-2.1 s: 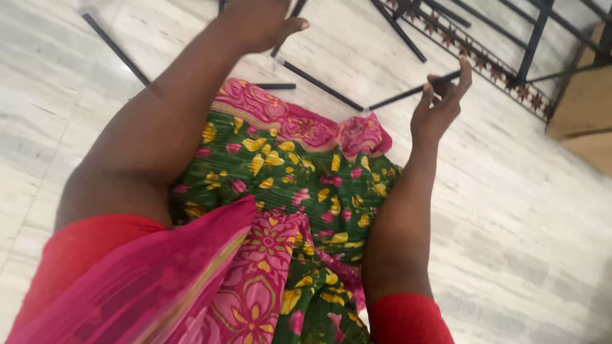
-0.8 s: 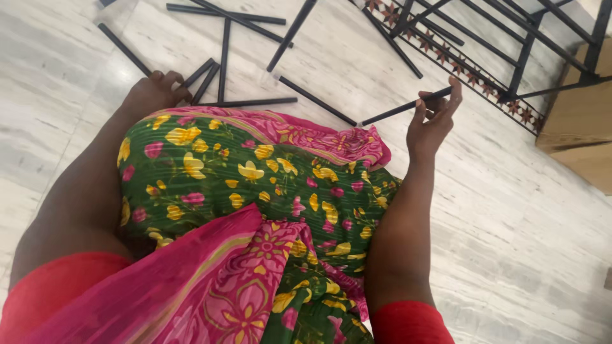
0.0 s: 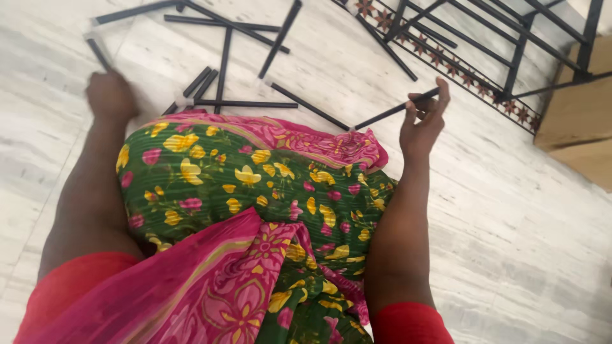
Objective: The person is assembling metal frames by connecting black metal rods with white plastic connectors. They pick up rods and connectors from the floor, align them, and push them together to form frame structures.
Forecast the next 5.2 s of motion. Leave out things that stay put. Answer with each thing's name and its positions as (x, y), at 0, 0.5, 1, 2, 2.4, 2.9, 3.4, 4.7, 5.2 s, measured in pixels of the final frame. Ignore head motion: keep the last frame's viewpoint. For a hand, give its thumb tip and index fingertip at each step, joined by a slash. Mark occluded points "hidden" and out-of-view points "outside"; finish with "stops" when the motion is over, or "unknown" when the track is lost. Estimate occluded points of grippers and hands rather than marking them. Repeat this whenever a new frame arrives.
black metal rod: (397, 110) (395, 112) (387, 123) (391, 116) (387, 116) (385, 116) (385, 117) (379, 119) (381, 123)
black metal rod with white end connectors: (310, 106) (310, 106) (310, 106) (310, 106) (310, 106) (310, 106) (310, 106) (306, 89) (300, 126)
black metal rod: (280, 39) (280, 39) (280, 39) (280, 39) (280, 39) (280, 39) (280, 39) (307, 24) (254, 56)
black metal rod: (101, 57) (176, 28) (474, 86) (511, 107) (494, 114) (494, 113) (489, 116) (458, 151) (490, 99)
black metal rod: (137, 11) (255, 68) (423, 150) (435, 159) (463, 158) (460, 157) (452, 163) (403, 56) (454, 58)
white plastic connector: (88, 28) (228, 52) (537, 106) (573, 121) (580, 119) (572, 119) (554, 123) (538, 120) outside
left hand: (131, 90)/(118, 82) (128, 1)/outside (369, 68)/(391, 59) (378, 89)/(402, 76) (383, 105)/(403, 82) (372, 106)/(401, 83) (374, 106)/(398, 87) (384, 175)/(395, 145) (359, 89)/(380, 70)
right hand: (411, 101)/(442, 79) (412, 101)/(436, 80) (412, 102)/(424, 91) (401, 106)/(413, 93) (399, 105)/(410, 94) (399, 105)/(408, 95) (398, 109)/(405, 99) (407, 99)/(406, 94) (401, 101)/(400, 97)

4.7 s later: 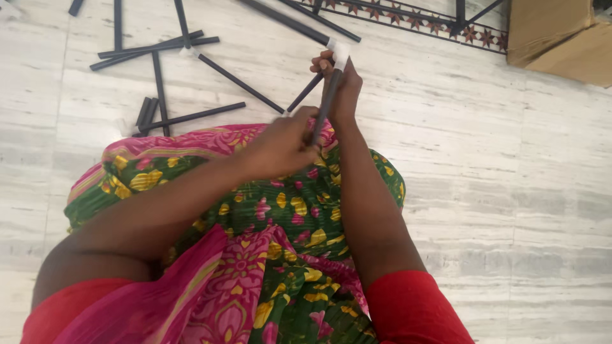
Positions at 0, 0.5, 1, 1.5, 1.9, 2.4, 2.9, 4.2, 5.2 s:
black metal rod: (307, 91) (307, 95) (308, 96) (306, 107) (302, 109) (302, 110) (295, 105) (295, 107) (285, 115)
black metal rod with white end connectors: (241, 83) (248, 122) (224, 110) (229, 114) (230, 114) (235, 122) (229, 114) (223, 119) (155, 79)
black metal rod: (182, 21) (138, 73) (128, 25) (136, 61) (138, 69) (142, 69) (135, 76) (139, 69) (146, 38)
black metal rod: (325, 107) (274, 49) (212, 19) (248, 57) (261, 68) (262, 73) (269, 87) (248, 76) hidden
black metal rod: (284, 20) (325, 4) (301, 9) (315, 11) (327, 19) (323, 14) (316, 15) (323, 14) (275, 36)
white plastic connector: (339, 53) (345, 23) (326, 40) (310, 54) (320, 66) (317, 73) (313, 79) (314, 73) (301, 104)
left hand: (314, 148)/(317, 113) (244, 71)/(258, 45) (202, 36)/(204, 19) (215, 61)/(236, 48) (251, 74)/(248, 62) (259, 81)/(255, 67) (274, 88)/(265, 93) (275, 83)/(267, 69) (268, 65)/(286, 48)
right hand: (325, 61)/(324, 56) (317, 66)/(316, 61) (313, 70)/(318, 58) (333, 56)/(318, 54) (320, 61)/(310, 68) (329, 53)/(318, 69) (320, 58)/(315, 73) (325, 53)/(317, 68) (302, 79)/(298, 97)

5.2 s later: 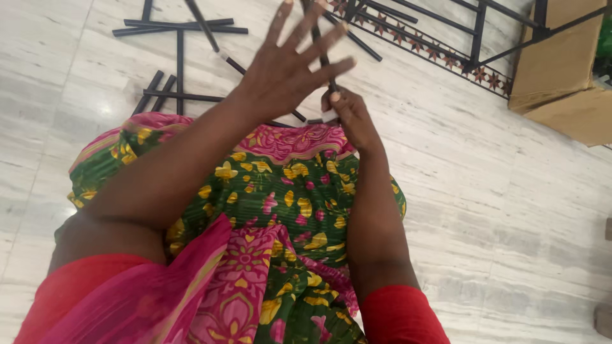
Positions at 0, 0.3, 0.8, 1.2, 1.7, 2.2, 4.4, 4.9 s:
black metal rod: (316, 121) (315, 124) (287, 167) (287, 167) (287, 167) (287, 167) (283, 172) (276, 161)
black metal rod with white end connectors: (239, 69) (291, 108) (263, 86) stops
black metal rod: (202, 24) (199, 28) (190, 85) (190, 85) (190, 85) (190, 85) hidden hidden
black metal rod: (319, 46) (284, 55) (291, 83) (329, 125) (277, 80) (313, 93) hidden hidden
white plastic connector: (330, 114) (335, 116) (351, 97) (346, 125) (338, 87) (341, 98) hidden hidden
left hand: (313, 72)/(336, 60) (303, 81)/(320, 82) (325, 97)/(330, 80) (329, 125)/(330, 130) (302, 90)/(319, 72) (309, 93)/(314, 102) unknown
right hand: (338, 91)/(328, 107) (368, 94)/(325, 106) (369, 73)/(355, 91) (357, 105)/(355, 109) (352, 77)/(337, 85) (338, 94)/(333, 86) (292, 184)/(274, 167) (283, 181)/(271, 172)

